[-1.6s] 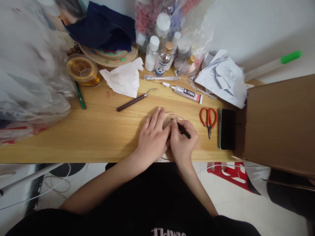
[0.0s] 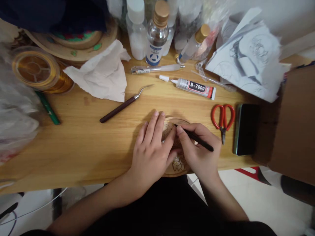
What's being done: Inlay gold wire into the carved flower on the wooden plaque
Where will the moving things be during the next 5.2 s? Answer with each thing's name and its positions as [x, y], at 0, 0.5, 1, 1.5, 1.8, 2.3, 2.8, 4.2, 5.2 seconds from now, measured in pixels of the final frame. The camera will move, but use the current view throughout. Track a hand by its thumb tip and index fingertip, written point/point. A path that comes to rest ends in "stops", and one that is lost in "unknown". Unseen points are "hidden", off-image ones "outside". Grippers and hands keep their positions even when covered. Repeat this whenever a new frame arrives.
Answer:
black straight tweezers: [195, 137] [195, 138] [194, 142] [194, 143] [193, 143] [193, 141] [191, 142] [227, 158] hidden
red-handled scissors: [223, 121] [223, 121] [223, 121] [223, 121] [223, 121] [223, 121] [223, 121] [308, 145] [215, 151]
small piece of gold wire: hidden hidden [165, 117] [171, 117] [172, 118] hidden hidden hidden hidden
right hand: [180, 130]/[178, 128] [181, 128]/[178, 131] [180, 129]/[178, 131] [180, 129]/[177, 131] [180, 129]/[178, 130] [180, 130]/[178, 130] [177, 133]/[176, 129] [287, 135]/[292, 131] [230, 147]/[211, 140]

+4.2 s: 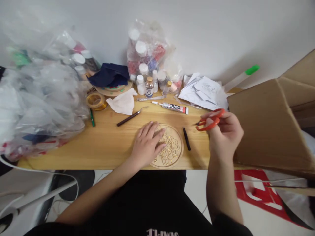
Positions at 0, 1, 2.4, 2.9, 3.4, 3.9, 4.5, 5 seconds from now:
red-handled scissors: [209, 121] [171, 128] [170, 126] [170, 125] [169, 125] [169, 126] [166, 124] [166, 118]
right hand: [204, 119]/[207, 118] [178, 125]/[174, 126] [172, 130]/[172, 124] [171, 129]/[172, 123] [171, 127]/[171, 123] [171, 127]/[168, 123] [167, 123]/[164, 123] [167, 114]/[167, 122]

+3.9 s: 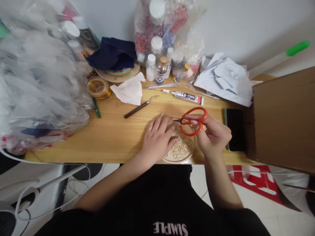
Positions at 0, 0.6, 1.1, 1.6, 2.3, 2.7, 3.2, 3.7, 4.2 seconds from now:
red-handled scissors: [191, 122] [189, 119] [187, 112] [191, 115] [190, 118] [195, 114] [204, 94] [187, 93] [192, 94]
left hand: [178, 138]/[175, 126] [178, 138]/[176, 123] [177, 138]/[176, 124] [177, 138]/[176, 124] [189, 138]/[194, 97] [182, 125]/[185, 97] [182, 103]/[179, 104] [176, 101]/[175, 101] [180, 103]/[177, 112]
right hand: [190, 122]/[188, 118] [187, 117]/[183, 117] [187, 107]/[185, 116] [190, 112]/[187, 117] [188, 116]/[184, 117] [196, 111]/[191, 115] [213, 84]/[203, 94] [189, 92]/[184, 103] [196, 87]/[190, 100]

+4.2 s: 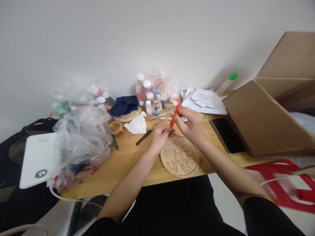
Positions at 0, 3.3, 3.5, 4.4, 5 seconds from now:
red-handled scissors: [175, 117] [175, 111] [174, 106] [205, 136] [207, 134]
left hand: [173, 124]/[174, 131] [170, 121]/[171, 127] [163, 120]/[163, 128] [171, 131]/[172, 136] [197, 153]/[198, 170]
right hand: [175, 114]/[175, 121] [166, 97]/[176, 112] [169, 94]/[175, 107] [197, 125]/[198, 124] [205, 154]/[200, 152]

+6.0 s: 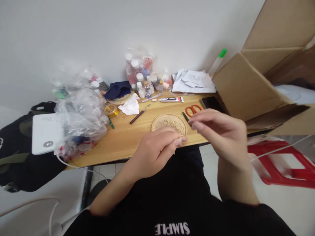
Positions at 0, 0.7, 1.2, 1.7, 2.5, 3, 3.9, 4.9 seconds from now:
black straight tweezers: [187, 119] [187, 115] [189, 45] [181, 43] [169, 42] stops
small piece of gold wire: [183, 138] [167, 85] [154, 40] [156, 47] [161, 51] [161, 50] [161, 49] [160, 52]
left hand: [180, 139]/[183, 148] [170, 61]/[181, 60] [156, 39]/[169, 47] [155, 46]/[160, 61] [160, 48]/[162, 68] [161, 49]/[166, 65] [160, 48]/[161, 67] [161, 52]/[164, 70]
right hand: [193, 119]/[190, 119] [189, 114]/[188, 117] [184, 51]/[181, 34] unknown

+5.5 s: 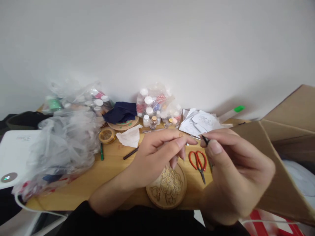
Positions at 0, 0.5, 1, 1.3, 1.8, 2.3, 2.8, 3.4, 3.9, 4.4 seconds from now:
black straight tweezers: [213, 148] [218, 145] [199, 189] [183, 185] [183, 183] [186, 183] [181, 168] [179, 162] stops
small piece of gold wire: [181, 136] [175, 141] [165, 156] [161, 162] [163, 166] [166, 170] [167, 161] [165, 158] stops
left hand: [185, 137]/[201, 148] [181, 147]/[188, 149] [162, 164]/[169, 160] [163, 169]/[170, 162] [166, 173]/[172, 167] [166, 173]/[174, 174] [153, 160]/[159, 157] [156, 161]/[164, 160] stops

